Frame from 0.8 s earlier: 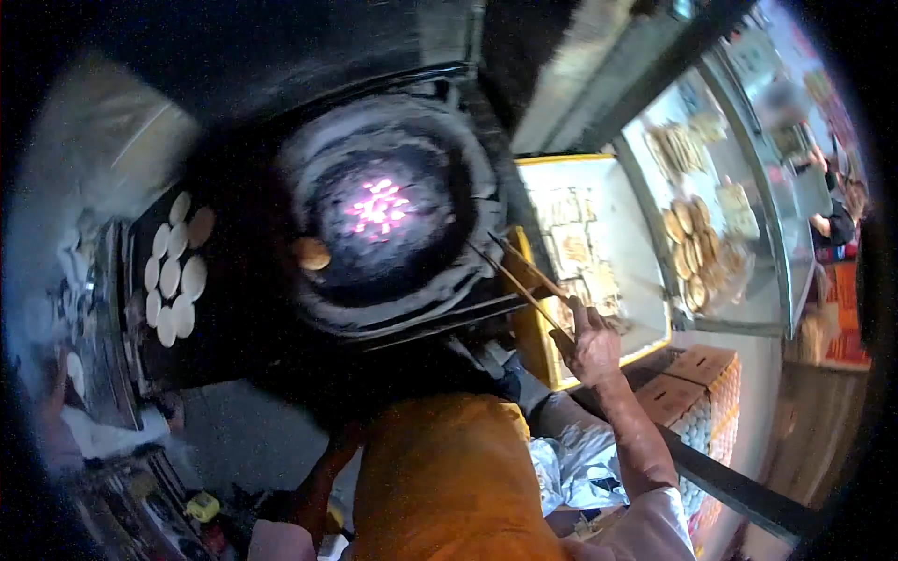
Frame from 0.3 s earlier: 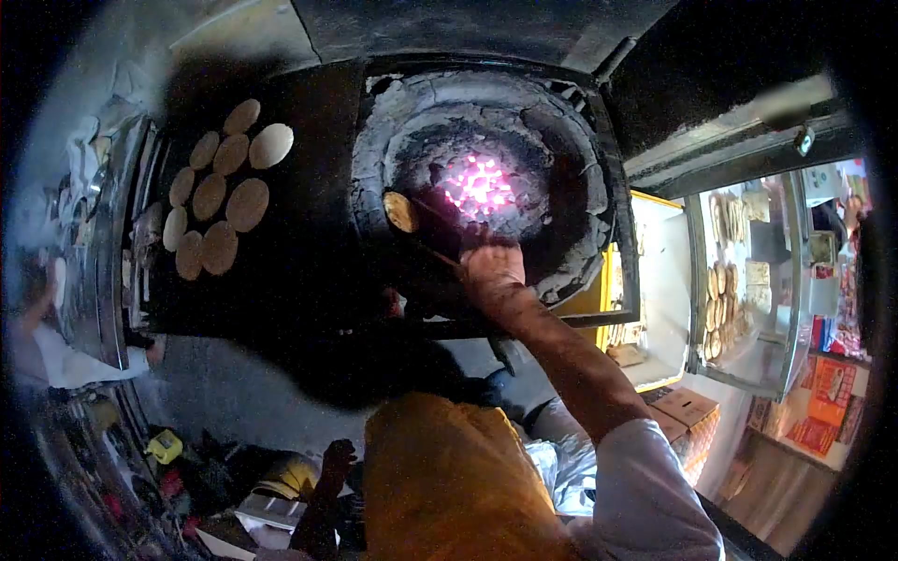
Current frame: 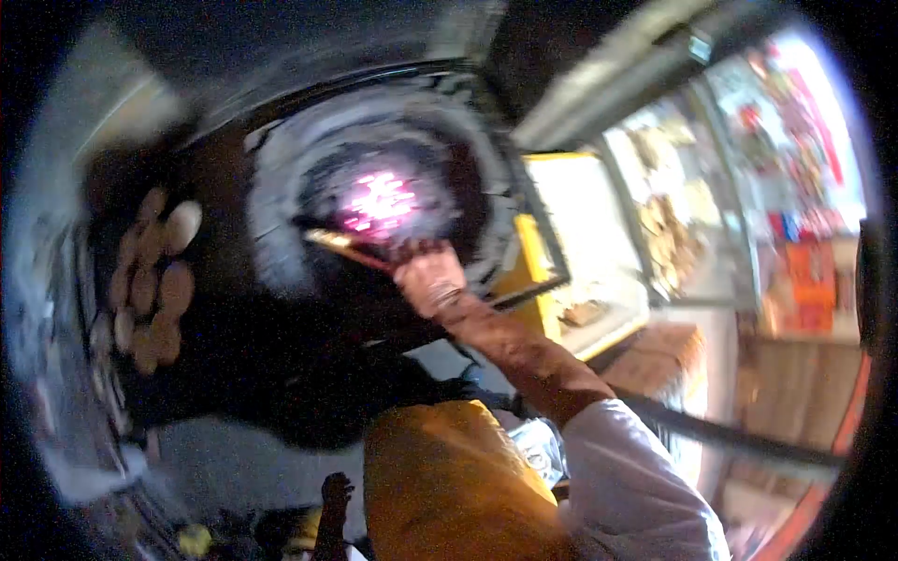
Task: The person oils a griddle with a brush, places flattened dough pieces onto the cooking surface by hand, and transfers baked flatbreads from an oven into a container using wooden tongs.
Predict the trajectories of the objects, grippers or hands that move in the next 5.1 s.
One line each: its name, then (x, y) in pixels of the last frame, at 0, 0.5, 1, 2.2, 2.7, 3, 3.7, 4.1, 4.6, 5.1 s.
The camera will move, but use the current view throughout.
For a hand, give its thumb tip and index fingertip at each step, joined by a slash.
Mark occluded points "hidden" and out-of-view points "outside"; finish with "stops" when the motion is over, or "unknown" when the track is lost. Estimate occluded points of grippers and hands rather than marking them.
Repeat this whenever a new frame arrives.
wooden tongs: (365, 254) (703, 293) (707, 274) (531, 422) (494, 294) (473, 236) (481, 102) (530, 136) (561, 414) (536, 440)
black flat griddle: (189, 273) (189, 273) (189, 273) (189, 273) (189, 273) (189, 273) (189, 273) (191, 271) (265, 242) (379, 204)
round baked flatbread: (330, 238) (707, 279) (698, 272) hidden hidden hidden hidden hidden hidden hidden
left hand: (336, 475)/(343, 476) (387, 403)/(390, 406) (434, 407)/(432, 410) (336, 478)/(334, 468) (267, 493)/(268, 487) (168, 458)/(165, 453) (97, 346)/(103, 342) (98, 339)/(106, 335) (130, 301)/(143, 297) (225, 243)/(240, 246)
right hand: (413, 272)/(411, 262) (698, 304)/(707, 283) (701, 283)/(713, 269) (533, 455)/(540, 440) (524, 344)/(536, 317) (478, 245)/(491, 232) (485, 127)/(510, 115) (531, 171)/(560, 155) (543, 444)/(563, 439) (524, 468)/(535, 464)

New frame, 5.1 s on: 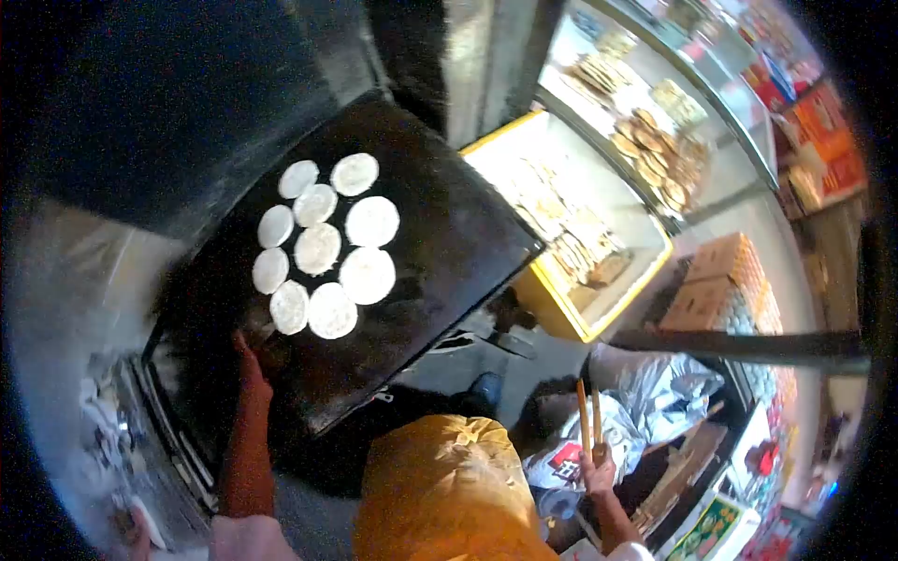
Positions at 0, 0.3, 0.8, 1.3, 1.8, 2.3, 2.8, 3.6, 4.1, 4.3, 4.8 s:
wooden tongs: (589, 421) (571, 381) (339, 478) (284, 530) (230, 517) (181, 494) hidden hidden hidden hidden hidden
black flat griddle: (358, 252) (365, 258) (339, 275) stops
left hand: (239, 333)/(256, 330) (257, 347)/(256, 338) (349, 518)/(366, 486) (290, 540)/(297, 524) (246, 530)/(231, 519) (187, 501)/(171, 500) outside outside outside outside outside
right hand: (583, 454)/(596, 446) (560, 425)/(580, 411) (366, 536)/(388, 501) (388, 559)/(380, 545) outside/(412, 553) outside outside outside outside outside outside

